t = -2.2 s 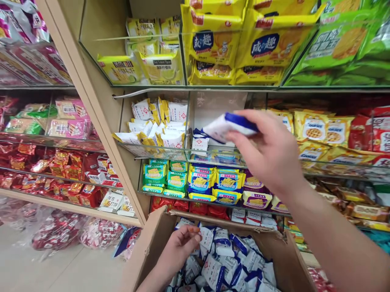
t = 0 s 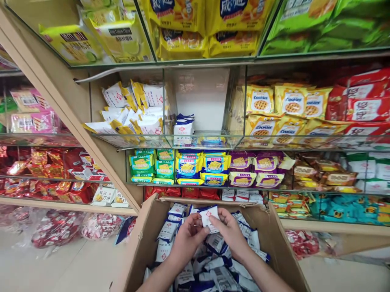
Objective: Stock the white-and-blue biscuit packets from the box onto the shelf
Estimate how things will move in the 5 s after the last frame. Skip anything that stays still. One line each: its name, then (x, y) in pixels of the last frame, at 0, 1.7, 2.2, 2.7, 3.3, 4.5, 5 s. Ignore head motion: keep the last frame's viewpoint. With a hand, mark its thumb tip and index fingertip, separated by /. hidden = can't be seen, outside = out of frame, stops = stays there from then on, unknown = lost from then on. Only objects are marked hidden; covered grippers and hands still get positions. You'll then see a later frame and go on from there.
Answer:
white-and-blue biscuit packet: (210, 219) (180, 125) (183, 122) (183, 122) (183, 122) hidden hidden
white-and-blue biscuit packet: hidden hidden hidden (197, 220) (202, 203) (200, 116) (198, 123)
right hand: (211, 213)/(211, 214) (176, 133)/(183, 129) (182, 123)/(183, 127) (203, 209)/(201, 216) (212, 199)/(209, 201) (204, 112)/(204, 109) (201, 123)/(208, 109)

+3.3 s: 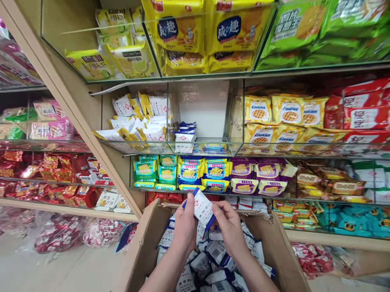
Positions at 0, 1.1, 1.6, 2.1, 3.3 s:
white-and-blue biscuit packet: (203, 209) (202, 124) (200, 131) (199, 130) (204, 130)
left hand: (194, 193)/(200, 201) (173, 247)/(181, 230) unknown
right hand: (213, 205)/(210, 207) (206, 120)/(206, 117) (203, 130)/(210, 117) (203, 119)/(207, 109) (213, 224)/(214, 228)

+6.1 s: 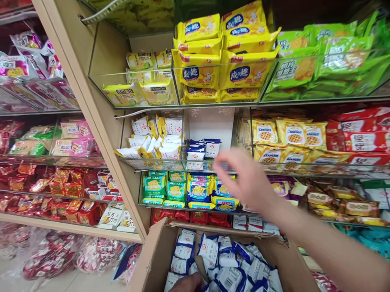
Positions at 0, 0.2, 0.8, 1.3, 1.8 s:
white-and-blue biscuit packet: hidden (220, 284) (224, 260) (219, 252) (223, 267)
right hand: (216, 175)/(214, 173) (213, 252)/(216, 248) (229, 235)/(232, 255) (224, 250)/(230, 259) (229, 262)/(237, 263)

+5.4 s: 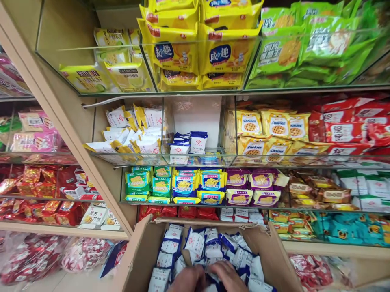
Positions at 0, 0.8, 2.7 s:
left hand: (199, 288)/(202, 284) (196, 237)/(200, 242) (175, 239)/(176, 246)
right hand: outside/(206, 273) (218, 234)/(218, 248) (210, 134)/(210, 131)

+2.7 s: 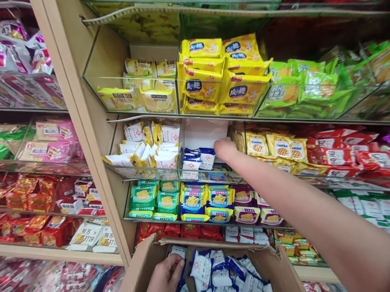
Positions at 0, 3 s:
left hand: (183, 261)/(184, 270) (203, 278)/(198, 277)
right hand: (219, 150)/(219, 147) outside/(211, 261)

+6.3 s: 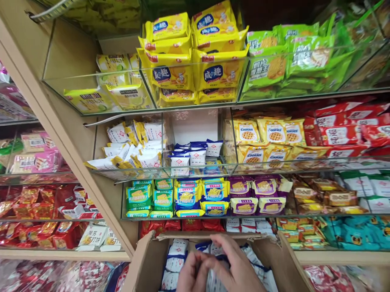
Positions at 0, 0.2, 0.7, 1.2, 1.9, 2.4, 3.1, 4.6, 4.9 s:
white-and-blue biscuit packet: (214, 276) (220, 259) (220, 269) (209, 265) (219, 252) (202, 157) (197, 159) stops
left hand: (209, 257)/(209, 262) (209, 237)/(211, 240) (206, 242)/(208, 247) (195, 244)/(197, 248) (196, 252)/(197, 239) (195, 271)/(200, 255) (196, 279)/(201, 258) (203, 271)/(200, 257) (204, 269)/(200, 260)
right hand: (214, 254)/(213, 239) (228, 237)/(223, 248) (225, 242)/(223, 253) (211, 269)/(224, 277) (226, 254)/(230, 245) (204, 153)/(202, 148) (196, 165)/(199, 148) (201, 157)/(202, 152) (198, 160)/(202, 150)

